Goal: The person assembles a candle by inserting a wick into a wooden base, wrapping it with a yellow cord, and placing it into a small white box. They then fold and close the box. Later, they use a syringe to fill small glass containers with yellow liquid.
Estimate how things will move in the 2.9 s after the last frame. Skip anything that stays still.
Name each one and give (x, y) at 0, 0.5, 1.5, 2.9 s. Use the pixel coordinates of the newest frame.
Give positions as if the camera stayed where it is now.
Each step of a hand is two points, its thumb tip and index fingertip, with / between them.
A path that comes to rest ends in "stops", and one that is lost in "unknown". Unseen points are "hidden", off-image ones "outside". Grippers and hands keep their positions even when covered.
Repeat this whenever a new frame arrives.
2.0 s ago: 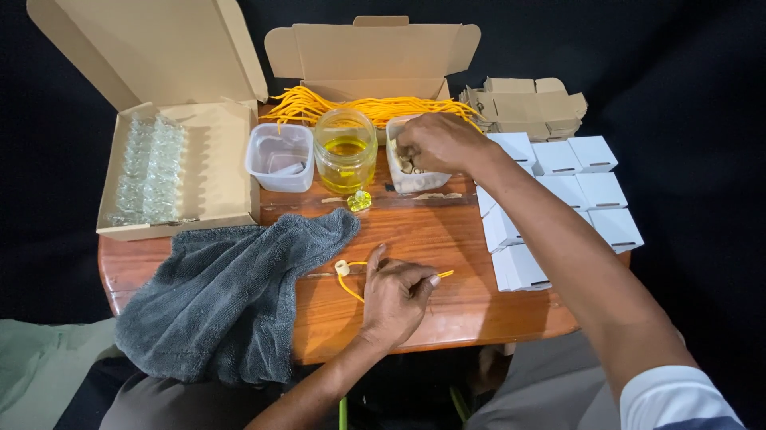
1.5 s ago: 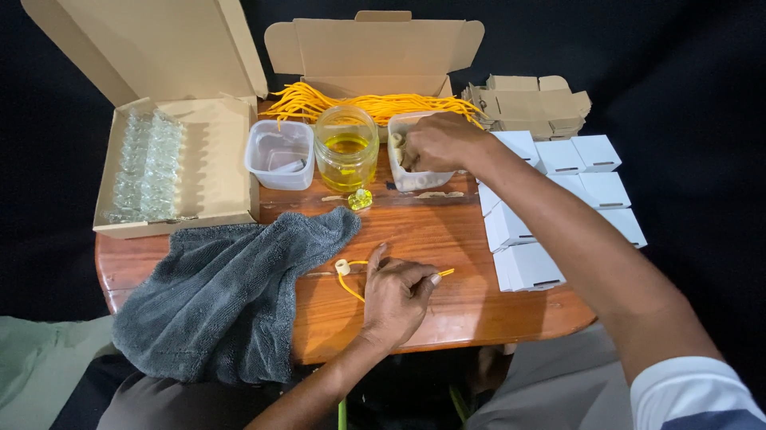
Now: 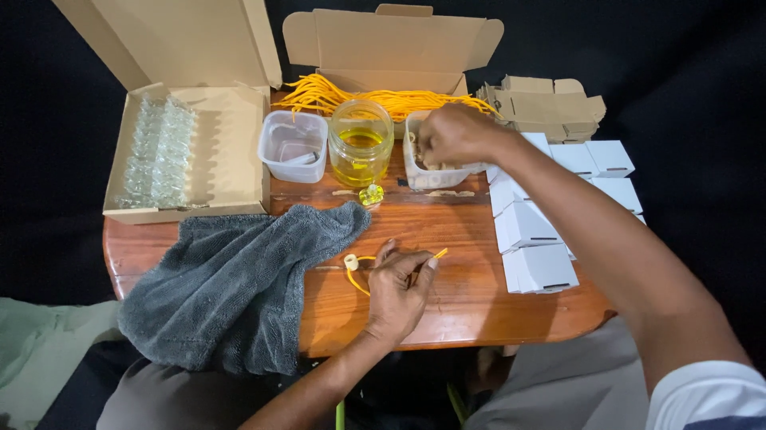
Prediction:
small wooden bead: hidden (457, 260) (442, 250) (437, 265)
right hand: (429, 158)/(427, 160) (464, 266)/(450, 255) (449, 250)/(438, 243) (445, 260)/(440, 265)

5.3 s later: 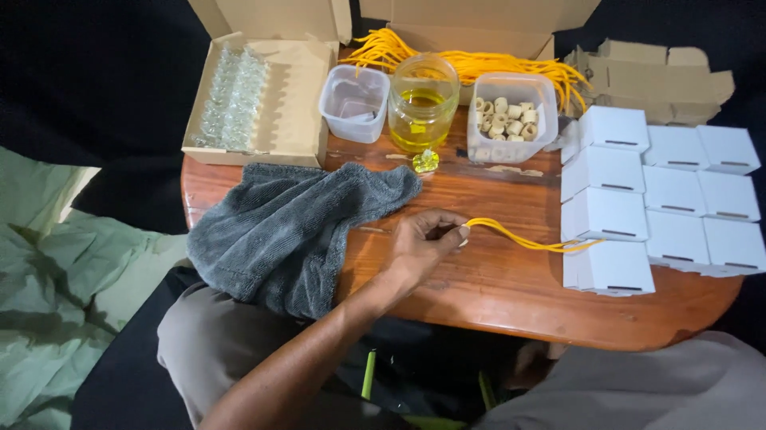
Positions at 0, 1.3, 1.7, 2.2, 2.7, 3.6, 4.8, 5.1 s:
yellow cord: (523, 241) (493, 243) (471, 251) (513, 253) (502, 250) (500, 244) (510, 243) (502, 244)
wooden bottle cap: (462, 238) (466, 241) (466, 251) (467, 249) (468, 247) (471, 242) (483, 235) (479, 240)
small glass bottle of yellow liquid: (426, 161) (426, 161) (426, 161) (426, 161) (426, 161) (426, 161) (459, 246) (462, 245)
left hand: (466, 233)/(467, 224) (485, 254)/(479, 235) (467, 254)/(473, 245) (477, 260)/(482, 238) (478, 248)/(481, 242) (439, 209)/(442, 199) (459, 250)/(459, 232) (461, 249)/(456, 243)
right hand: (614, 355)/(622, 312) (484, 242)/(476, 236) (474, 248)/(463, 242) (478, 245)/(479, 246) (491, 245)/(491, 241) (473, 244)/(472, 229) (484, 232)/(479, 220) (481, 239)/(475, 226)

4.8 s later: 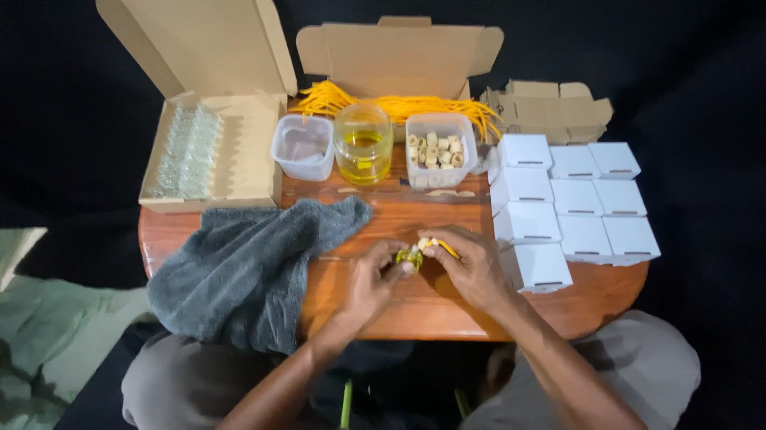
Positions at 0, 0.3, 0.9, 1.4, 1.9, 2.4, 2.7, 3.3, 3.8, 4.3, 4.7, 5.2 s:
yellow cord: (449, 248) (446, 251) (474, 231) (441, 255) (436, 249) (450, 284) (449, 287) (446, 288) (435, 280) (434, 196) (457, 185) (429, 206)
wooden bottle cap: (426, 245) (423, 249) (422, 249) (422, 251) (420, 248) (418, 244) (420, 244) (417, 248) (420, 241) (396, 192) (393, 190) (413, 206)
small glass bottle of yellow liquid: (408, 257) (409, 256) (408, 255) (407, 255) (406, 253) (406, 247) (407, 249) (404, 251) (404, 243) (384, 199) (381, 197) (402, 213)
left hand: (411, 262)/(409, 246) (412, 260)/(407, 255) (416, 260)/(417, 249) (416, 260)/(417, 247) (411, 256)/(414, 245) (411, 254)/(412, 243) (413, 254)/(413, 243) (414, 255)/(413, 242) (414, 247)/(417, 230) (382, 206)/(381, 192) (383, 204)/(378, 188) (409, 212)/(405, 200)
right hand: (426, 241)/(421, 232) (427, 249)/(420, 237) (422, 255)/(430, 251) (421, 258)/(427, 248) (414, 257)/(416, 237) (422, 252)/(418, 238) (415, 252)/(416, 239) (417, 253)/(421, 251) (421, 243)/(418, 220) (466, 203)/(472, 211) (512, 174)/(514, 191) (433, 213)/(429, 193)

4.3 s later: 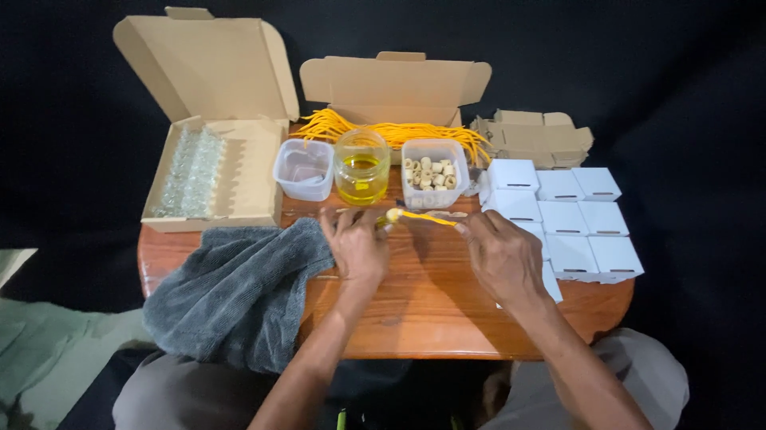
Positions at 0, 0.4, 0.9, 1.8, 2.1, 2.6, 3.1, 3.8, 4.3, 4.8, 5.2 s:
yellow cord: (431, 219) (452, 209) (426, 230) (415, 200) stops
wooden bottle cap: (394, 215) (390, 213) (411, 228) (378, 205) stops
small glass bottle of yellow liquid: (382, 222) (379, 220) (400, 234) (374, 215) stops
flat white and brown box blank: hidden hidden hidden hidden (489, 130) (493, 132) (494, 128) (480, 132) (420, 240) (415, 295) (425, 310)
left hand: (380, 229)/(379, 215) (380, 227)/(376, 212) (406, 234)/(402, 223) (376, 222)/(368, 212) (370, 234)/(366, 214) (369, 237)/(365, 219) (440, 224)/(450, 211) (464, 262)/(434, 205) (387, 276)/(394, 254) (386, 261)/(396, 272) (385, 275)/(392, 254)
right hand: (461, 225)/(467, 233) (504, 197)/(507, 214) (431, 234)/(426, 215) (518, 139)/(507, 128) (472, 131)/(487, 126) (489, 130)/(493, 126) (498, 124)/(491, 125) (493, 143)/(485, 138) (455, 231)/(460, 189) (423, 271)/(423, 245) (425, 278)/(415, 260)

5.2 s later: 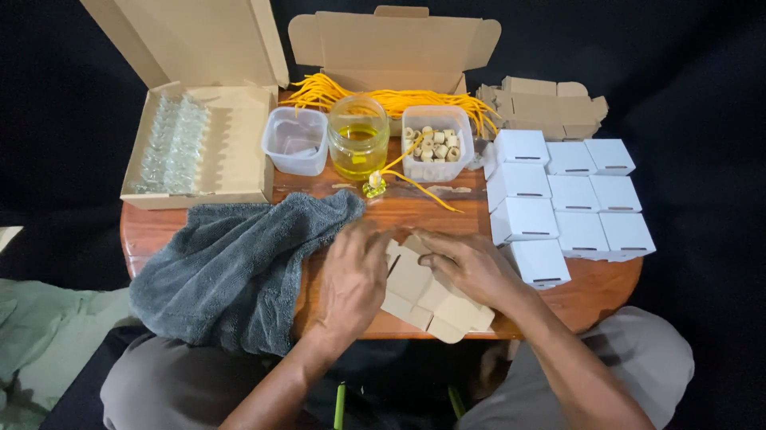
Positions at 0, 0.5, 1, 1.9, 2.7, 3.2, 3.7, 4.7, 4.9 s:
flat white and brown box blank: (425, 290) (414, 278) (422, 279) (417, 284) (403, 284) (411, 287) (403, 280) (404, 268) (405, 274)
left hand: (383, 254)/(390, 232) (385, 262)/(387, 229) (376, 262)/(387, 224) (375, 259)/(394, 229) (404, 315)/(396, 250) (399, 296)/(394, 250) (397, 278)/(400, 237) (422, 310)/(422, 256) (423, 320)/(422, 259)
right hand: (425, 258)/(414, 239) (408, 365)/(402, 267) (427, 371)/(450, 299) (447, 326)/(426, 313) (375, 349)/(395, 257) (418, 372)/(433, 280) (376, 337)/(397, 252) (419, 294)/(423, 254) (420, 296)/(420, 256)

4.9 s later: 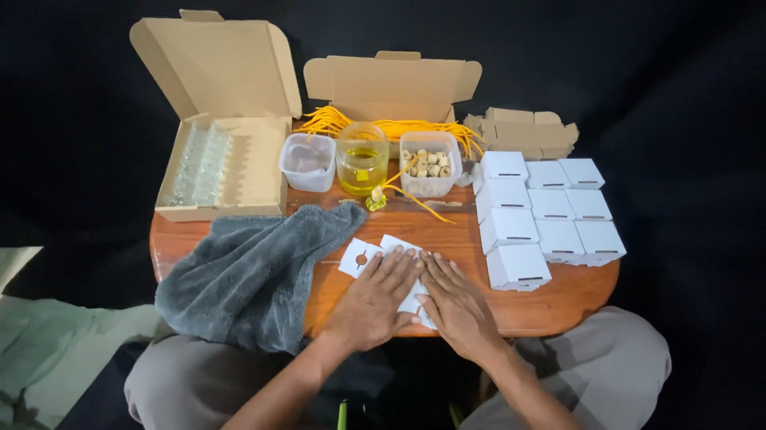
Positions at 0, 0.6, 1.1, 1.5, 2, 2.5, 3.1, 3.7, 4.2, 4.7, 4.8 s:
flat white and brown box blank: (405, 275) (397, 277) (404, 278) (393, 287) (396, 289) (400, 304) (402, 272) (406, 287) (405, 292) (406, 269) (410, 276)
left hand: (421, 317)/(419, 260) (383, 308)/(374, 253) (410, 314)/(402, 261) (366, 363)/(373, 303) (382, 340)/(396, 273) (375, 322)/(383, 316) (404, 295)/(403, 258) (375, 317)/(377, 275) (369, 277)/(378, 245) (394, 252)/(376, 234) (398, 253)/(390, 242)
right hand: (418, 294)/(418, 258) (417, 294)/(418, 257) (417, 294)/(415, 260) (406, 327)/(409, 268) (408, 356)/(407, 282) (445, 341)/(434, 319) (396, 312)/(407, 251) (428, 355)/(454, 284) (416, 267)/(419, 248) (426, 243)/(426, 225) (426, 242)/(426, 229)

